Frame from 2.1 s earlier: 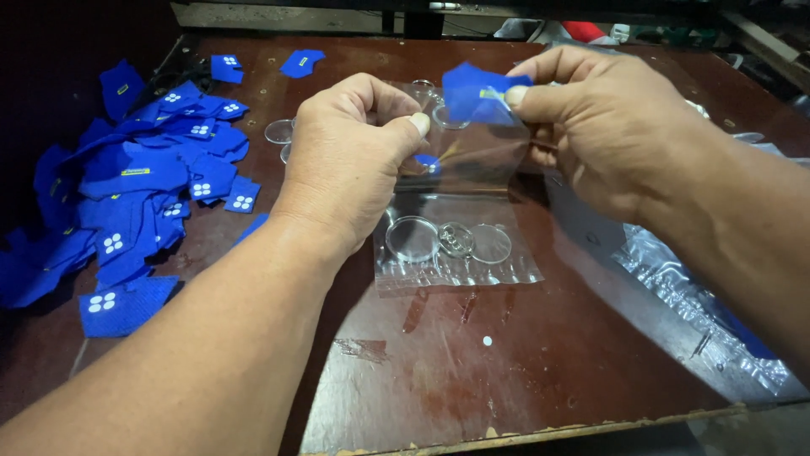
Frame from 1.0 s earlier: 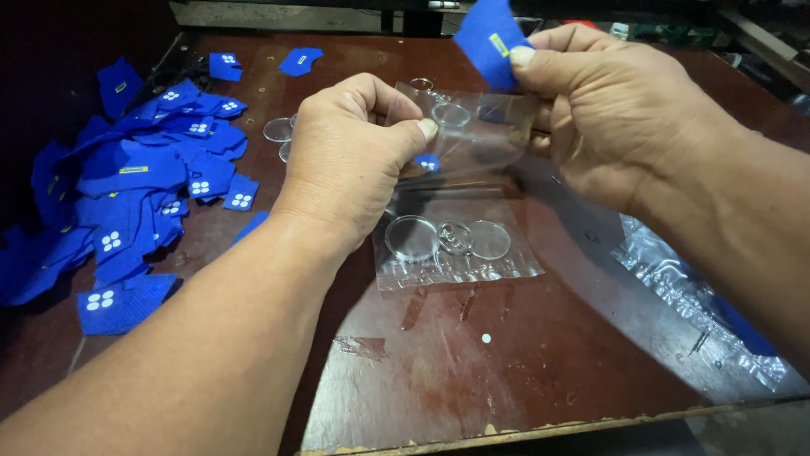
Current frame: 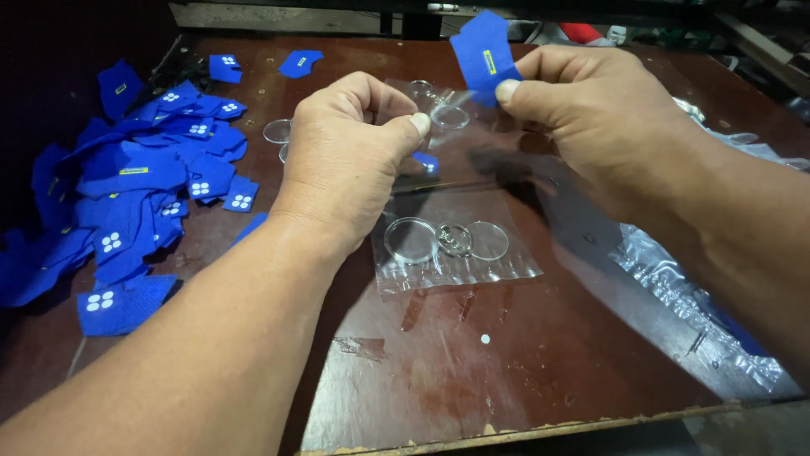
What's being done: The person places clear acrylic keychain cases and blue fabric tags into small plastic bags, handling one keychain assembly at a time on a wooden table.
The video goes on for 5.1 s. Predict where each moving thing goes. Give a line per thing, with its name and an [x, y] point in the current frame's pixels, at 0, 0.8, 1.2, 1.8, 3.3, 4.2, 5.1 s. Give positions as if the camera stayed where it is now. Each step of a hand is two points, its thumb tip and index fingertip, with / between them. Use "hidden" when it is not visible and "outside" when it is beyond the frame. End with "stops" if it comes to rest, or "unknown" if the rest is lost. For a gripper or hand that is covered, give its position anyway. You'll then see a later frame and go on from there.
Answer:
blue fabric tag with yellow label: [485, 57] [484, 53] [478, 48] hidden [424, 114] [515, 50] [528, 138]
right hand: [496, 96]/[488, 100] [487, 93]/[487, 98] [486, 101]/[487, 88] [487, 58]/[487, 38] [452, 101]/[442, 85] [532, 65]/[540, 65] [544, 103]/[553, 123]

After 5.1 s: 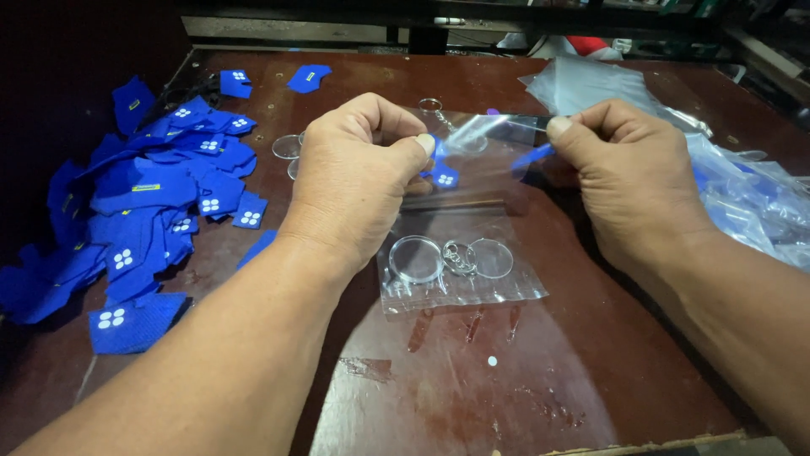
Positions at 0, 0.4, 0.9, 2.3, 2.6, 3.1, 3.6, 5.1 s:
blue fabric tag with yellow label: [534, 157] [536, 139] [518, 50] [501, 76] [499, 80] [494, 83] [501, 76] [490, 84]
right hand: [550, 123]/[559, 143] [542, 142]/[543, 124] [520, 62]/[530, 67] [505, 96]/[519, 102] [503, 105]/[517, 124] [500, 109]/[512, 126] [505, 92]/[511, 98] [500, 108]/[505, 106]

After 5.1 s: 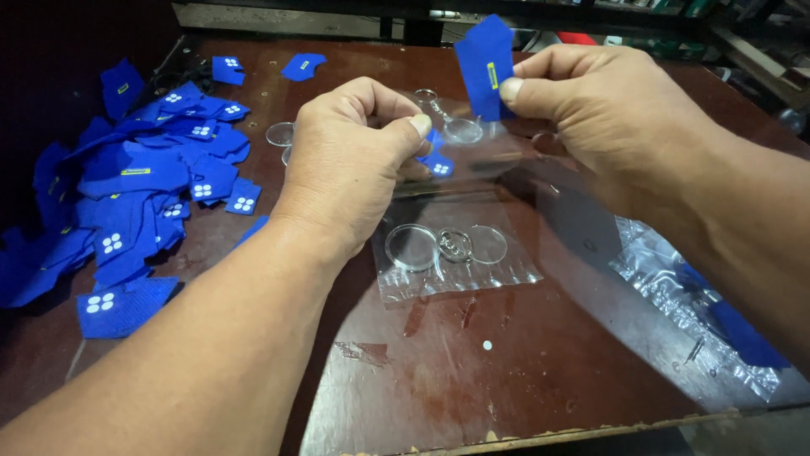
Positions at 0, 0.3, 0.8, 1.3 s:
right hand: [497, 95]/[503, 93] [487, 101]/[490, 103] [504, 73]/[505, 78] [499, 97]/[513, 107]

